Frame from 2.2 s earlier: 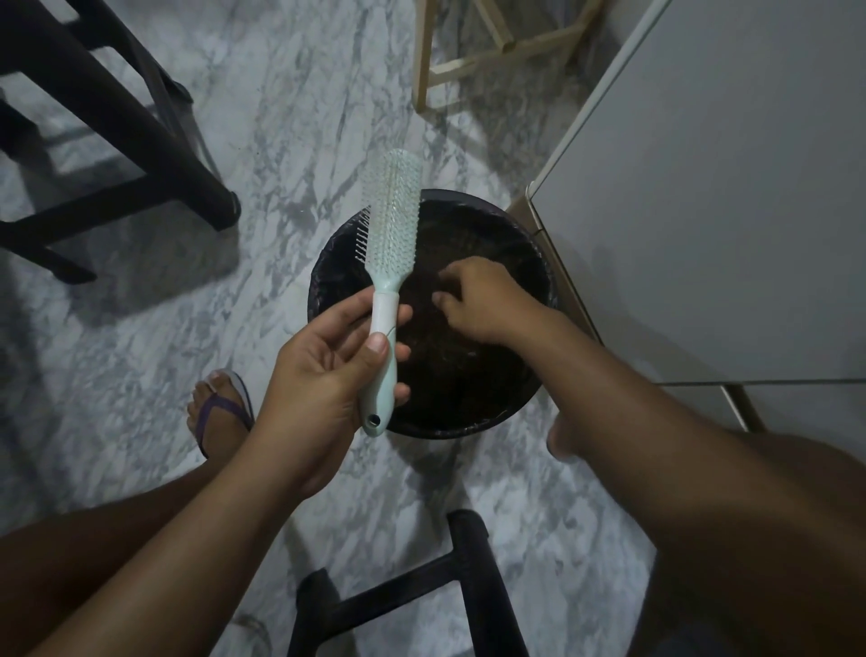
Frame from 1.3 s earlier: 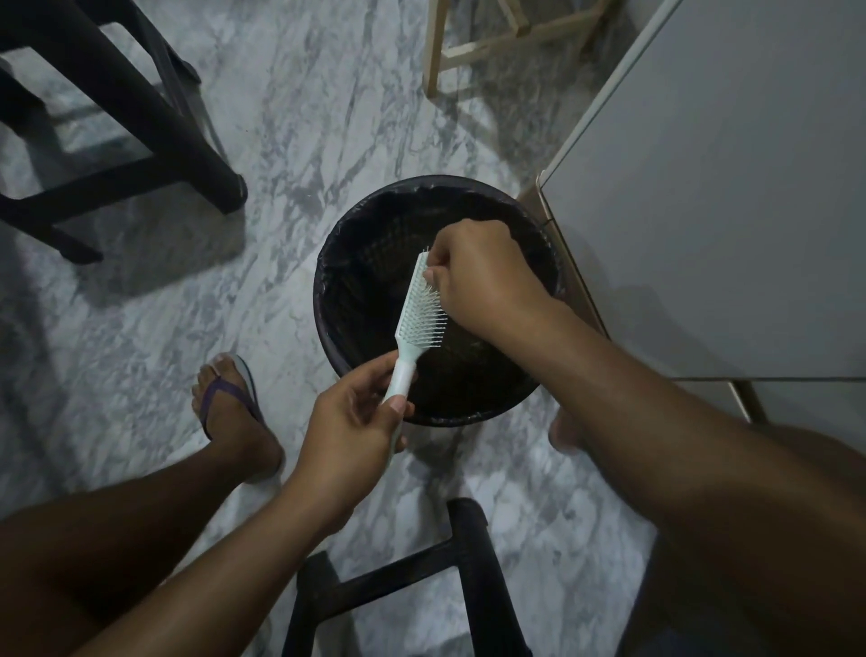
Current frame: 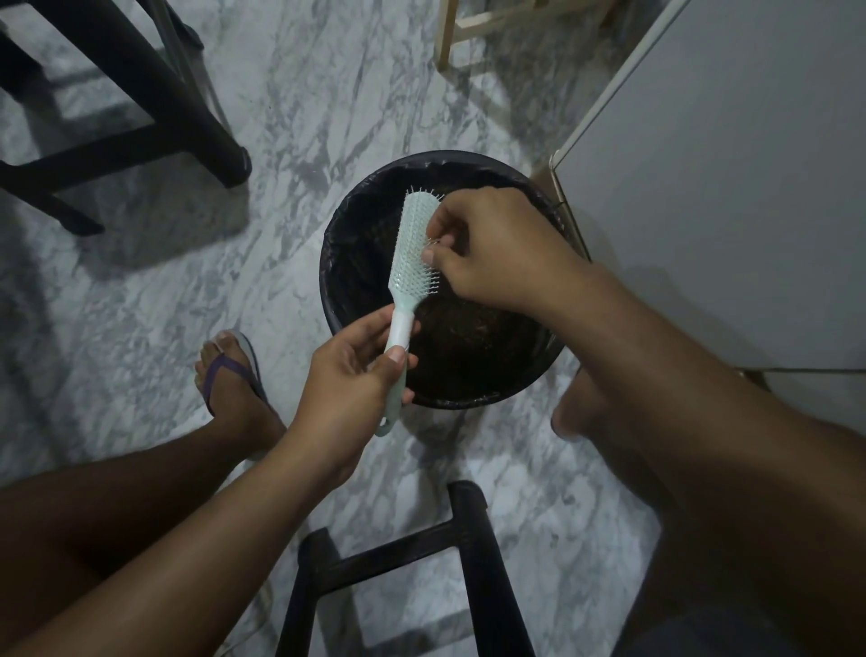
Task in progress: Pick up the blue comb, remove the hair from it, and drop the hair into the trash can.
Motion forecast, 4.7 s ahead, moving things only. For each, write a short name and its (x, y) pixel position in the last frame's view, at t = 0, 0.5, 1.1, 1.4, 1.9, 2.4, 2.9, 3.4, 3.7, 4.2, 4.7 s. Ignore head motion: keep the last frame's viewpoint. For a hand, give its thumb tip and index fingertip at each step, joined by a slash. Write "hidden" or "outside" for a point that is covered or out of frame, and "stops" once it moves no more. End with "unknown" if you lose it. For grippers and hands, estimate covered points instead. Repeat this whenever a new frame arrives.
light blue hairbrush: (407, 299) (416, 302) (405, 281) (412, 284) (413, 296) (402, 276) (413, 286) (408, 279) (409, 271) (380, 241) (401, 255)
left hand: (401, 348)/(399, 305) (409, 355)/(410, 310) (403, 336)/(405, 297) (409, 338)/(409, 298) (410, 349)/(407, 302) (402, 329)/(402, 289) (409, 340)/(405, 290) (405, 331)/(405, 290) (406, 325)/(410, 283) (384, 302)/(387, 257) (398, 313)/(401, 268)
right hand: (425, 250)/(429, 242) (435, 243)/(441, 245) (482, 242)/(485, 263) (430, 215)/(428, 212) (428, 231)/(435, 235) (486, 222)/(468, 232) (406, 242)/(407, 225) (461, 151)/(456, 166) (427, 211)/(421, 222) (456, 278)/(491, 303) (454, 165)/(461, 135)

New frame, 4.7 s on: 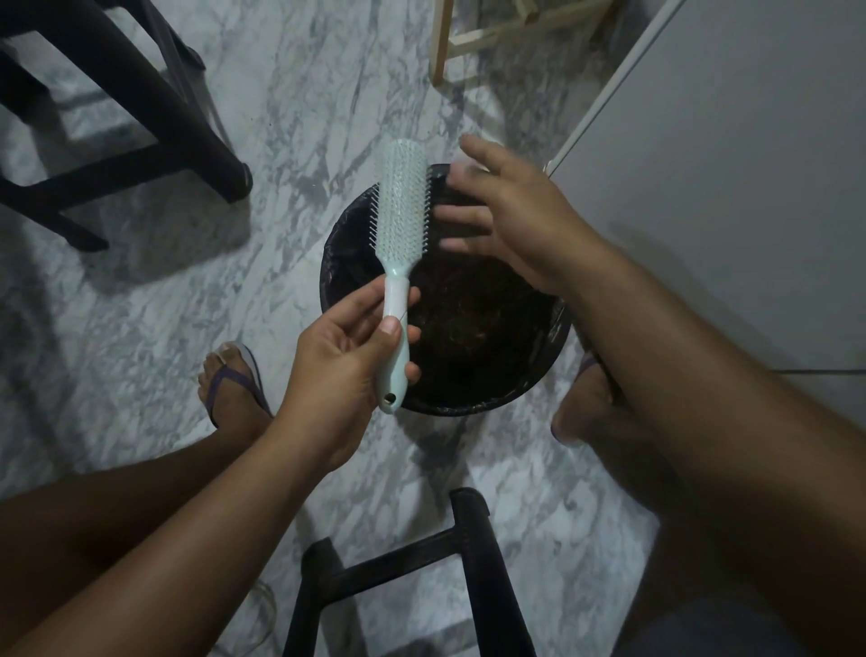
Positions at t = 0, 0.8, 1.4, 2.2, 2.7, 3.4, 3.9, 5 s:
light blue hairbrush: (398, 267) (389, 265) (412, 298) (425, 298) (426, 299) (417, 305) (425, 296) (411, 299)
left hand: (396, 324)/(398, 280) (390, 323)/(387, 277) (409, 347)/(408, 307) (418, 349)/(423, 307) (424, 353)/(426, 308) (412, 348)/(429, 330) (419, 344)/(427, 317) (401, 352)/(412, 313)
right hand: (447, 180)/(454, 151) (485, 294)/(468, 278) (474, 145)/(474, 171) (509, 118)/(501, 131) (438, 248)/(451, 238) (461, 186)/(456, 197) (423, 247)/(432, 236) (429, 254)/(437, 228)

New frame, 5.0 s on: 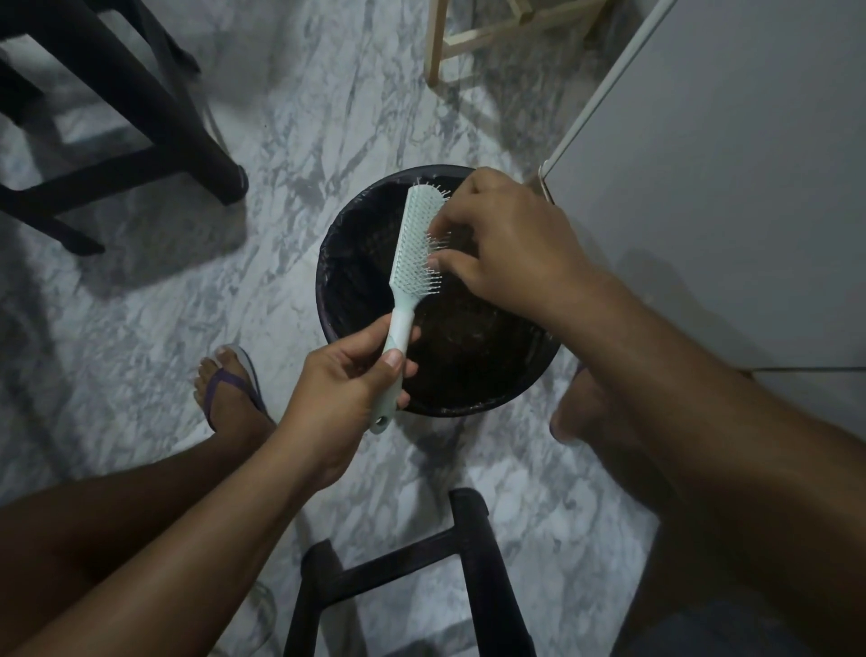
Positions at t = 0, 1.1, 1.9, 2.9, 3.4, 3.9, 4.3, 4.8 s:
light blue hairbrush: (406, 301) (419, 310) (405, 291) (415, 288) (415, 289) (400, 279) (412, 291) (409, 287)
right hand: (424, 255)/(431, 229) (406, 261)/(417, 255) (420, 265)/(426, 257) (417, 213)/(443, 273) (423, 215)/(435, 218) (469, 161)/(472, 208) (409, 246)/(418, 227) (482, 146)/(480, 166)

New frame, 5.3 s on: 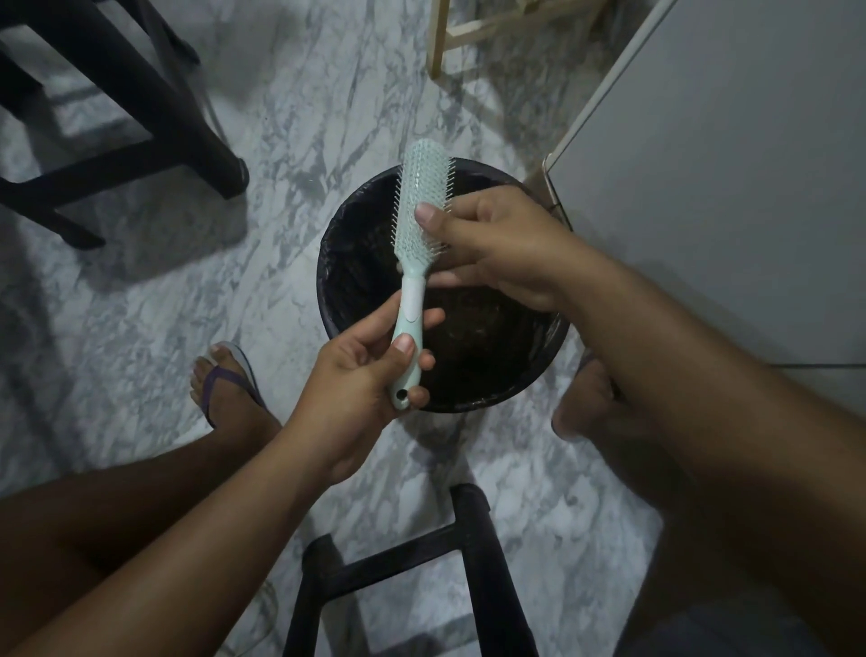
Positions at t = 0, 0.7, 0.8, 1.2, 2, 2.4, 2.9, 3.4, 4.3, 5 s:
light blue hairbrush: (414, 267) (437, 276) (456, 289) (464, 286) (421, 306) (414, 302) (411, 310) (402, 296) (412, 303) (400, 292)
left hand: (414, 339)/(423, 290) (426, 355)/(441, 300) (437, 369)/(456, 313) (440, 363)/(457, 307) (409, 377)/(421, 322) (410, 379)/(418, 322) (406, 379)/(414, 329) (394, 364)/(398, 310) (407, 368)/(410, 315) (403, 356)/(412, 312)
right hand: (420, 219)/(413, 243) (483, 115)/(464, 159) (454, 151)/(447, 155) (476, 124)/(468, 148) (461, 197)/(457, 188) (474, 142)/(479, 143) (459, 174)/(445, 178) (405, 250)/(416, 240) (413, 252)/(416, 234) (455, 167)/(453, 189)

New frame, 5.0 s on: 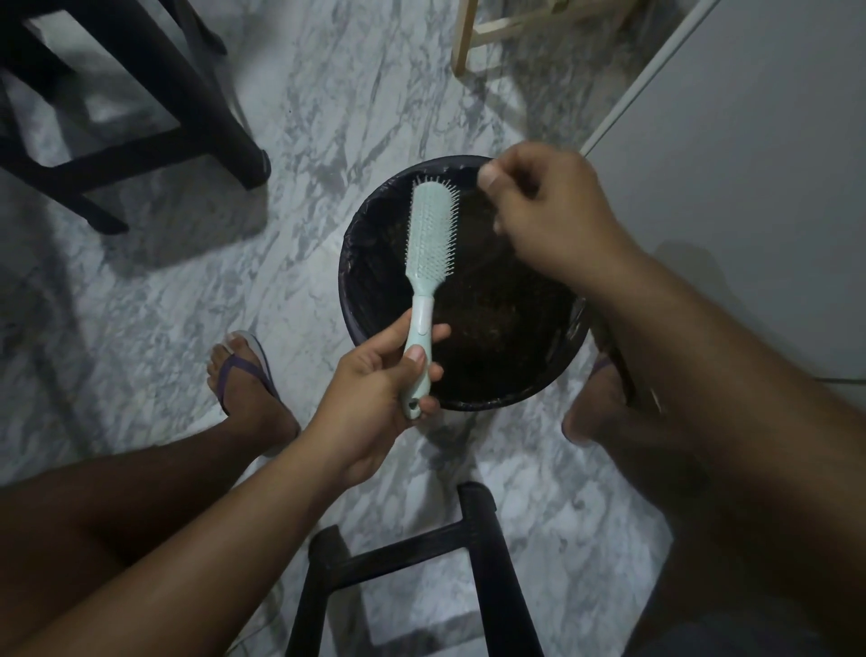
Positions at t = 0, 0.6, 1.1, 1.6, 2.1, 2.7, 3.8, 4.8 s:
light blue hairbrush: (424, 289) (434, 289) (436, 301) (420, 274) (428, 274) (439, 284) (438, 286) (435, 262)
left hand: (424, 352)/(434, 309) (429, 353)/(436, 306) (430, 361)/(437, 312) (421, 341)/(429, 296) (424, 344)/(427, 290) (429, 348)/(441, 304) (424, 351)/(432, 298) (429, 332)/(439, 284)
right hand: (487, 166)/(482, 187) (440, 244)/(439, 240) (450, 266)/(450, 253) (531, 199)/(507, 205) (444, 231)/(446, 226) (468, 212)/(467, 225) (445, 236)/(452, 232) (473, 235)/(470, 226)

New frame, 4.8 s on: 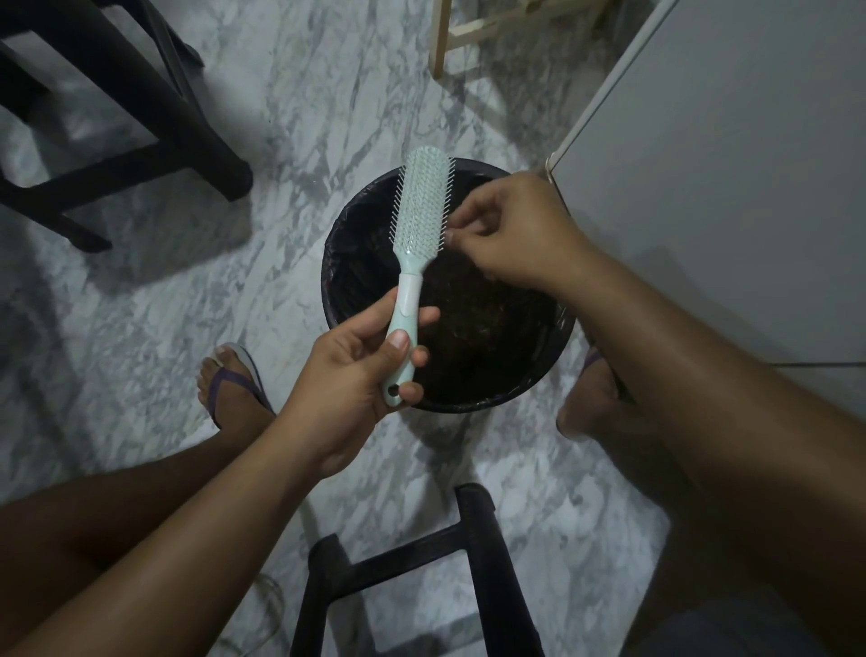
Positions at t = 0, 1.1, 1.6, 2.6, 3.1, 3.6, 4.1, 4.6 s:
light blue hairbrush: (411, 267) (410, 278) (422, 281) (417, 278) (414, 276) (416, 283) (420, 281) (427, 294)
left hand: (409, 337)/(418, 289) (405, 348)/(408, 292) (417, 352)/(427, 301) (413, 347)/(423, 297) (413, 343)/(422, 294) (414, 348)/(425, 299) (418, 349)/(426, 299) (414, 358)/(422, 305)
right hand: (450, 238)/(447, 229) (416, 246)/(421, 228) (442, 214)/(439, 213) (445, 221)/(442, 217) (454, 165)/(456, 183) (414, 268)/(412, 226) (457, 190)/(442, 190) (423, 245)/(439, 232)

